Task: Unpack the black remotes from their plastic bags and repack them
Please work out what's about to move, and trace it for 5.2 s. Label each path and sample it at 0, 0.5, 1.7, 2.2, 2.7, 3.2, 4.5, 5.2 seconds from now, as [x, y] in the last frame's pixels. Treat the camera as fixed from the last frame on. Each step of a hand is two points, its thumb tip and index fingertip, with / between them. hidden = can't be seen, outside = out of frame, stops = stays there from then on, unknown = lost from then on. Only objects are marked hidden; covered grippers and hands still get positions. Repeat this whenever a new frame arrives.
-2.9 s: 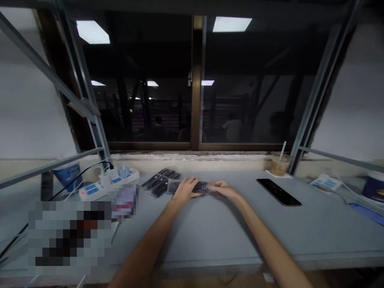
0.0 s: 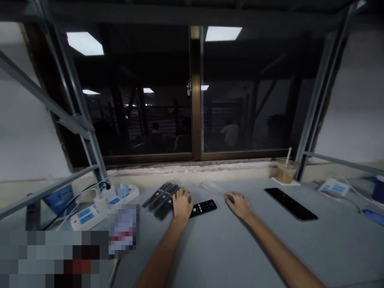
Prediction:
black remote control: [167, 204] [168, 205] [190, 201] [191, 202] [201, 206] [199, 207] [201, 219] [203, 219]
clear plastic bag: [167, 204] [168, 205] [194, 199] [195, 201] [202, 206] [201, 207] [195, 195] [203, 199]
left hand: [189, 196]/[190, 193] [184, 198]/[183, 191] [197, 204]/[198, 194] [203, 207]/[201, 195] [211, 213]/[210, 200] [210, 213]/[210, 199] [194, 200]/[192, 198] [198, 203]/[198, 202]
right hand: [228, 198]/[224, 196] [228, 198]/[225, 196] [227, 191]/[226, 191] [222, 197]/[222, 197] [219, 200]/[216, 200] [218, 202]/[214, 201] [216, 206]/[218, 210] [219, 208]/[219, 207]

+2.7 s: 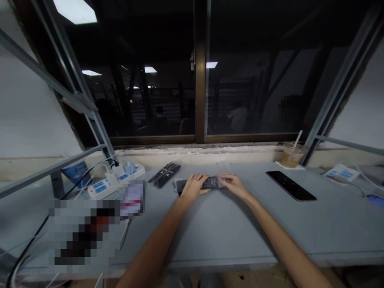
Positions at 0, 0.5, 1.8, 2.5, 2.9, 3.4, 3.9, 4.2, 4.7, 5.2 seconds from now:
black remote control: [200, 184] [199, 185] [200, 195] [202, 195] [200, 195] [197, 193] stops
clear plastic bag: [202, 183] [200, 185] [195, 174] [203, 178] [197, 177] [204, 179] [224, 176] [235, 174] [228, 177] [226, 172]
left hand: [210, 190]/[209, 179] [209, 190]/[210, 178] [194, 178]/[193, 177] [198, 181]/[198, 181] [193, 176]/[194, 176] [204, 182]/[207, 177] [202, 181]/[201, 177] [213, 189]/[210, 181] [212, 187]/[210, 179] [205, 179]/[202, 175]
right hand: [218, 179]/[216, 179] [217, 180]/[213, 180] [215, 184]/[217, 187] [218, 186]/[218, 185] [211, 195]/[210, 185] [216, 180]/[214, 173] unknown

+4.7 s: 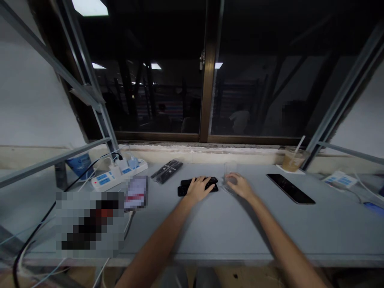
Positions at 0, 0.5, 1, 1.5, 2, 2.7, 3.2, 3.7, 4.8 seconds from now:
black remote control: [170, 172] [170, 172] [171, 172] [174, 172] [187, 170] [195, 175] [195, 176] [197, 178] [231, 176]
clear plastic bag: [170, 172] [170, 172] [171, 172] [174, 172] [189, 170] [196, 175] [198, 176] [199, 177] [186, 158]
left hand: [214, 185]/[212, 178] [207, 177]/[204, 173] [178, 175]/[175, 171] [178, 175]/[172, 172] [189, 174]/[190, 167] [196, 180]/[199, 172] [203, 180]/[199, 173] [209, 183]/[202, 175] [182, 165]/[183, 164]
right hand: [228, 180]/[225, 179] [229, 178]/[226, 172] [234, 183]/[226, 179] [238, 182]/[233, 178] [228, 174]/[224, 172] [222, 175]/[217, 177] [224, 176]/[215, 177] [219, 178]/[216, 177] [246, 166]/[240, 170]

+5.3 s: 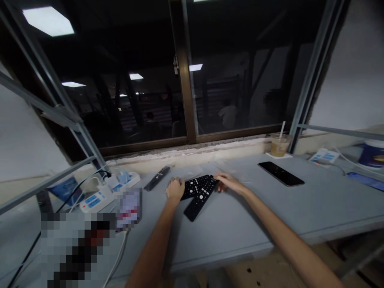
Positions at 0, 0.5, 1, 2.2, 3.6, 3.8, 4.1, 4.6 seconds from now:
clear plastic bag: [187, 175] [184, 177] [181, 178] [194, 180] [197, 180] [194, 177] [196, 179] [194, 181]
left hand: [182, 181]/[181, 182] [178, 178]/[176, 180] [175, 182]/[174, 185] [192, 181]/[194, 182] [193, 182]/[196, 179] [188, 178]/[190, 178] [188, 181]/[188, 182] [188, 182]/[188, 182]
right hand: [212, 178]/[214, 182] [214, 188]/[223, 193] [213, 188]/[220, 193] [211, 197]/[206, 183] [213, 189]/[210, 186] [215, 195]/[208, 179] [216, 199]/[209, 180] [216, 199]/[209, 181]

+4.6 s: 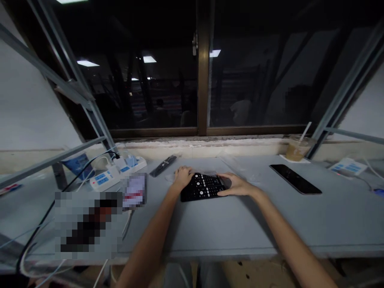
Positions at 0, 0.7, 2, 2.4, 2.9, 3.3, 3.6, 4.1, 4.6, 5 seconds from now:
black remote control: [163, 166] [163, 166] [165, 169] [173, 166] [202, 166] [205, 166] [200, 170] [205, 169] [203, 168] [220, 164]
clear plastic bag: [200, 174] [204, 173] [237, 165] [232, 169] stops
clear plastic bag: [163, 166] [163, 166] [166, 168] [174, 165] [206, 164] [209, 166] [204, 170] [207, 169] [205, 168] [199, 166]
left hand: [193, 173]/[193, 173] [201, 174]/[206, 169] [169, 172]/[162, 169] [176, 171]/[172, 165] [195, 174]/[198, 162] [196, 174]/[198, 165] [193, 175]/[194, 168] [197, 175]/[199, 167] [194, 172]/[196, 164] [189, 167]/[189, 165]
right hand: [220, 194]/[215, 175] [218, 175]/[215, 170] [254, 160]/[250, 157] [240, 161]/[235, 160] [235, 160]/[232, 162] [237, 161]/[227, 164] [231, 166]/[222, 173] [224, 168]/[223, 169] [223, 167]/[221, 167] [241, 157]/[238, 160]

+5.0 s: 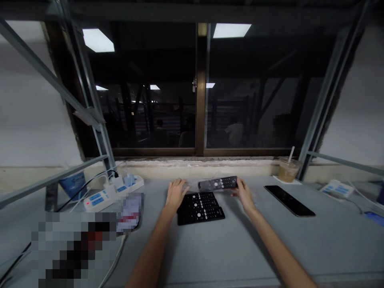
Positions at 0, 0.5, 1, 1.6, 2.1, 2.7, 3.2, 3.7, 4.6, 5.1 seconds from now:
black remote control: [218, 184] [222, 212] [202, 229] [205, 238] [200, 236] [204, 223] stops
clear plastic bag: [198, 186] [198, 176] [206, 177] [211, 176] [208, 178] [210, 187] [211, 181] [229, 181] [231, 177] [224, 183]
left hand: [187, 187]/[187, 185] [188, 185]/[188, 188] [210, 213]/[199, 196] [198, 185]/[197, 187] [193, 185]/[193, 183] [198, 193]/[200, 189] [199, 191]/[196, 177] [211, 224]/[212, 197] [209, 234]/[207, 198] [207, 218]/[200, 192]
right hand: [237, 178]/[234, 181] [225, 182]/[223, 189] [218, 208]/[223, 204] [221, 224]/[221, 223] [216, 244]/[210, 236] [214, 197]/[218, 187] [235, 184]/[229, 180] [243, 187]/[234, 182] [242, 193]/[234, 184] [234, 195]/[229, 190]

